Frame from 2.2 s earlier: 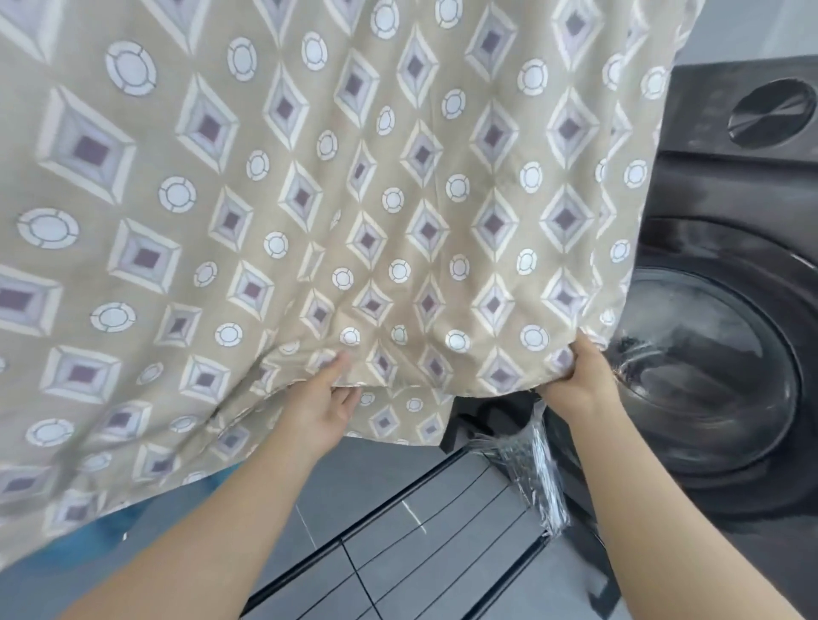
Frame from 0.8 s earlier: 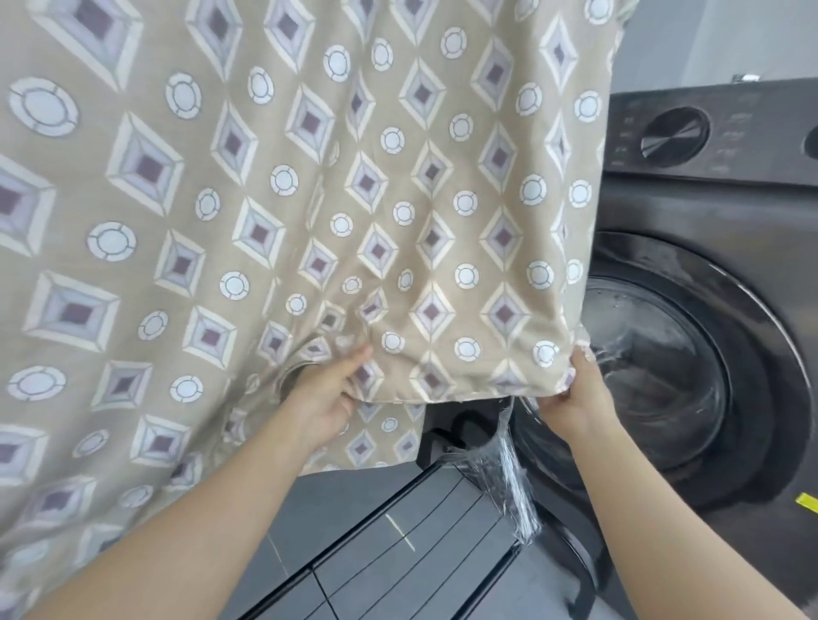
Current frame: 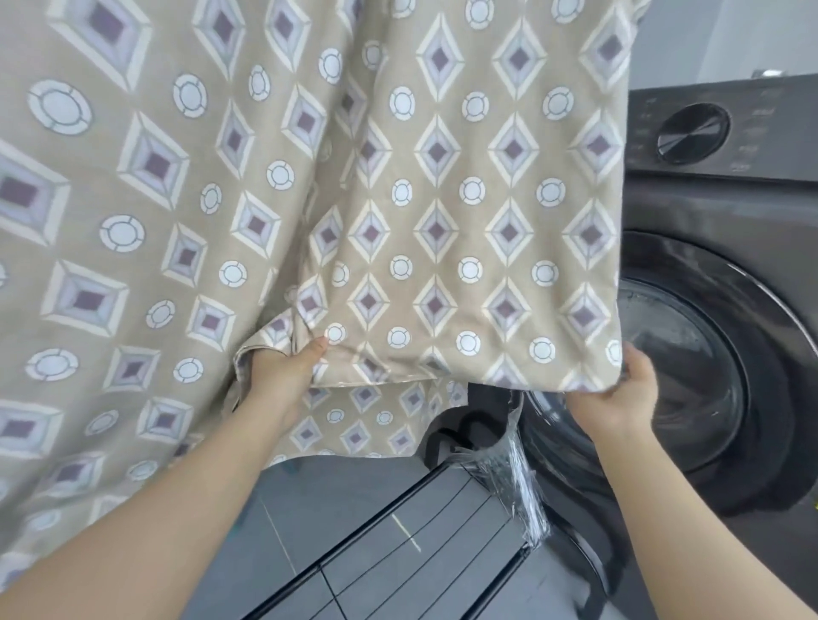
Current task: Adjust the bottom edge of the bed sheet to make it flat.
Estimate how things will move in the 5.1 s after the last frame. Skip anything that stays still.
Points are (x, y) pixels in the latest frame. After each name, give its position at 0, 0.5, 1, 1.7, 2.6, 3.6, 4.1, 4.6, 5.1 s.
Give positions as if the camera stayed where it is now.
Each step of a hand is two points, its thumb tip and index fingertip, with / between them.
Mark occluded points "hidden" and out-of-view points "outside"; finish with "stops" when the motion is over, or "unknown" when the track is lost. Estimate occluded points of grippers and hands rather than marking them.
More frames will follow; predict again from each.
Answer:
beige diamond-patterned bed sheet: (294, 236) (298, 231) (312, 232) (335, 253) (336, 254) (242, 129) stops
left hand: (323, 333)/(303, 337) (295, 326)/(272, 337) (325, 347)/(303, 353) (362, 403)/(331, 398) (363, 412)/(393, 443) (336, 264)/(345, 257) outside outside outside
right hand: (604, 329)/(583, 314) (655, 328)/(677, 299) (589, 388)/(607, 366) (577, 421)/(578, 409) (543, 422)/(540, 420) (409, 288)/(399, 275) outside outside outside

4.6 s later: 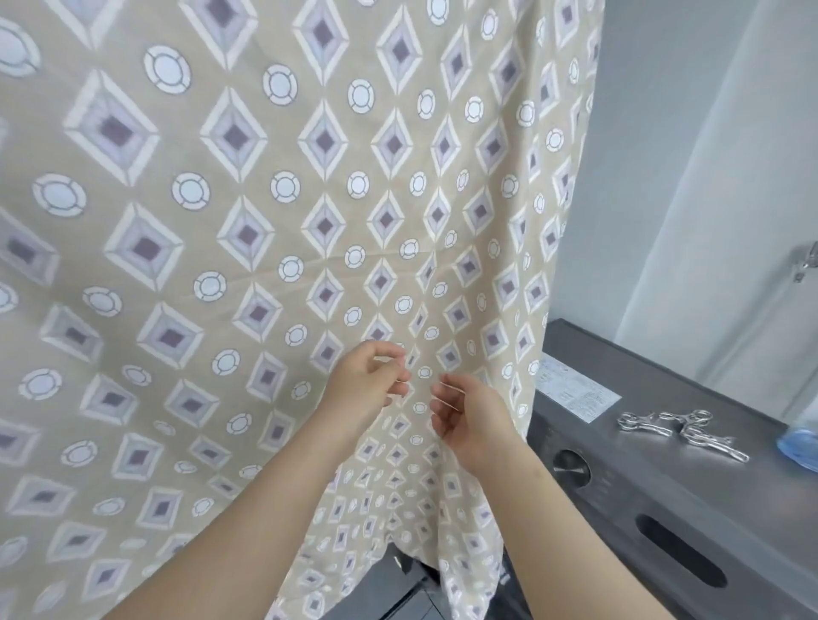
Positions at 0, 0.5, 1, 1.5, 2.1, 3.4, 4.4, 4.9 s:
beige diamond-patterned bed sheet: (275, 288) (275, 288) (275, 288) (385, 38) outside (464, 64) (435, 74) (485, 90)
left hand: (398, 357)/(409, 353) (450, 223)/(461, 217) (514, 75)/(523, 71) outside outside outside outside outside
right hand: (442, 381)/(436, 379) (483, 236)/(479, 235) (537, 86)/(536, 80) outside outside (586, 16)/(605, 26) (576, 104)/(580, 106) (658, 64)/(649, 69)

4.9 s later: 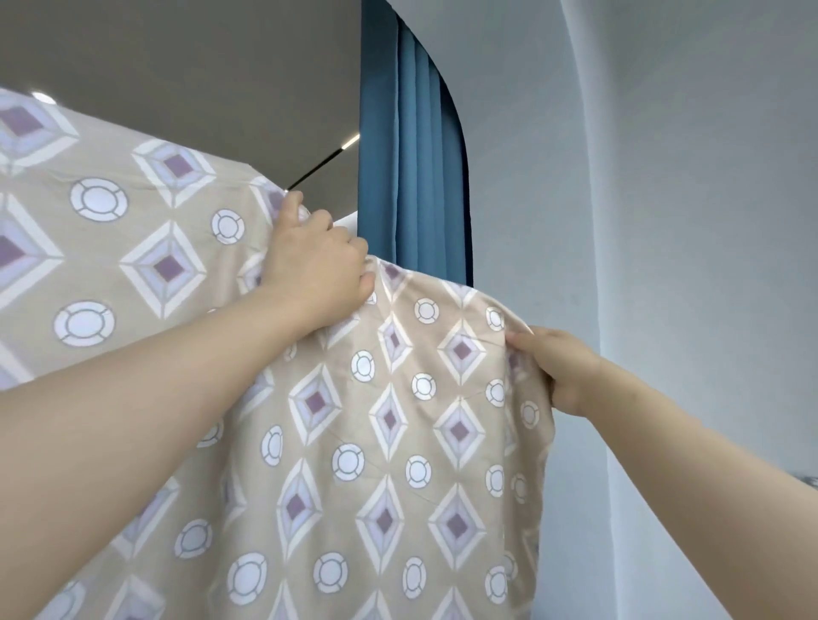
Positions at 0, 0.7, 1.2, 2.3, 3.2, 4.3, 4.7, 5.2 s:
beige diamond-patterned bed sheet: (262, 396) (343, 430) (365, 408) (383, 399) (400, 386) (159, 353) (141, 328) (93, 306)
left hand: (371, 260)/(342, 255) (472, 277)/(457, 291) (477, 240)/(467, 258) (485, 233)/(475, 247) (507, 229)/(505, 227) (250, 190)/(259, 206) (206, 170)/(191, 193) (109, 113)/(89, 169)
right hand: (500, 338)/(491, 344) (574, 300)/(576, 268) (549, 337)/(553, 314) (612, 279)/(618, 265) (620, 277)/(611, 287) (349, 244)/(355, 238) (377, 231)/(368, 235) (268, 176)/(253, 193)

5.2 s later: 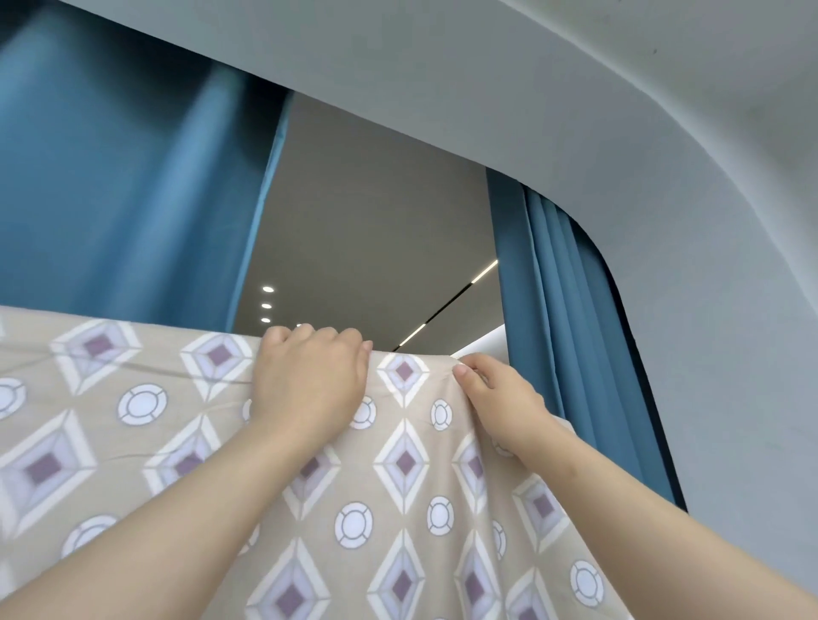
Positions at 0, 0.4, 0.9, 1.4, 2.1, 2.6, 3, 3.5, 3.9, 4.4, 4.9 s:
beige diamond-patterned bed sheet: (326, 486) (277, 469) (242, 462) (254, 469) (220, 497) outside outside outside outside outside outside
left hand: (359, 338)/(339, 377) (316, 316)/(324, 335) (288, 303)/(297, 324) (286, 313)/(271, 350) (227, 307)/(210, 339) outside outside outside outside outside outside
right hand: (461, 358)/(447, 373) (373, 339)/(358, 350) (387, 322)/(376, 343) (359, 334)/(360, 365) (332, 329)/(336, 352) outside outside outside outside outside outside

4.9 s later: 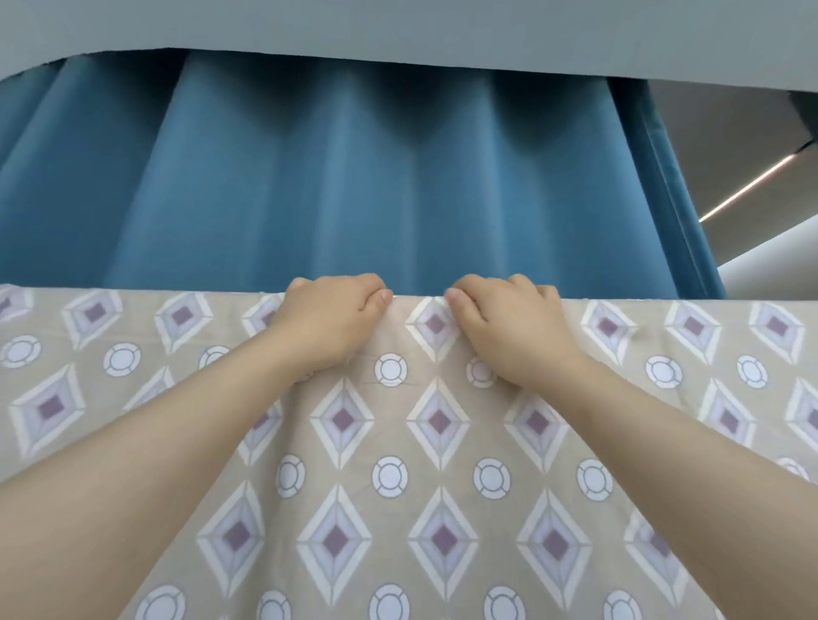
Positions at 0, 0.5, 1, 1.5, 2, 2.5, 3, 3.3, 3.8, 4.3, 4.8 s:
beige diamond-patterned bed sheet: (415, 460) (382, 465) (374, 467) (288, 465) (205, 469) (187, 466) (154, 475) (144, 474) (114, 481) (59, 510) (20, 529)
left hand: (382, 275)/(381, 298) (271, 288)/(274, 321) (281, 292)/(293, 307) (223, 283)/(217, 321) (168, 290)/(185, 301) (108, 293)/(123, 307) (50, 280)/(65, 300) (32, 291)/(44, 323) outside outside outside
right hand: (460, 279)/(465, 308) (429, 305)/(440, 319) (419, 302)/(428, 322) (323, 298)/(348, 323) (225, 298)/(246, 330) (239, 295)/(243, 329) (188, 278)/(200, 308) (150, 284)/(180, 310) (152, 285)/(184, 304) (149, 292)/(185, 307) (111, 323)/(143, 305)

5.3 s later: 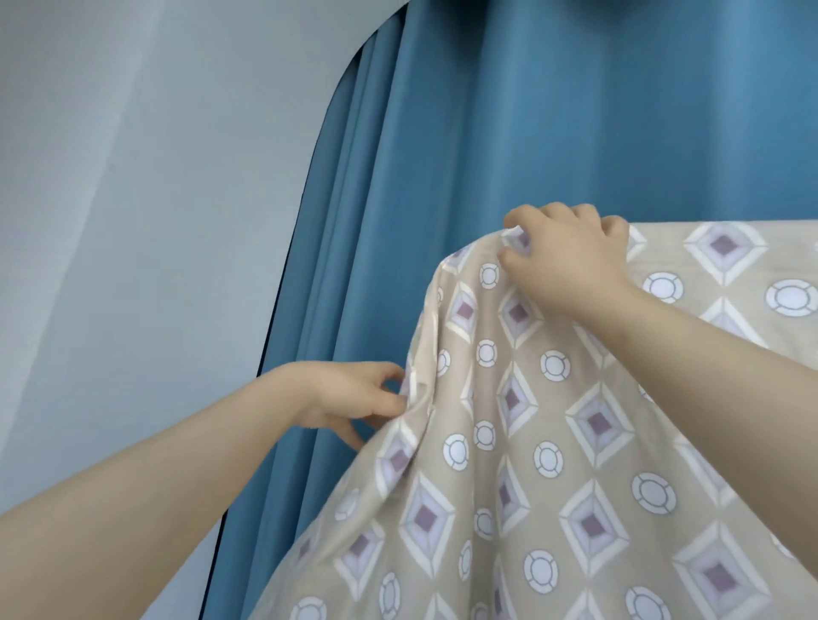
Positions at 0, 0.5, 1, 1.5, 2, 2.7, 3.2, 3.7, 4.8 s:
beige diamond-patterned bed sheet: (582, 435) (530, 431) (524, 492) (531, 612) outside outside outside outside outside
left hand: (415, 418)/(429, 398) (367, 320)/(365, 336) (316, 432)/(310, 451) (275, 560)/(299, 588) outside outside unknown
right hand: (511, 239)/(508, 214) (481, 282)/(481, 268) (406, 469)/(419, 434) outside outside outside outside outside outside

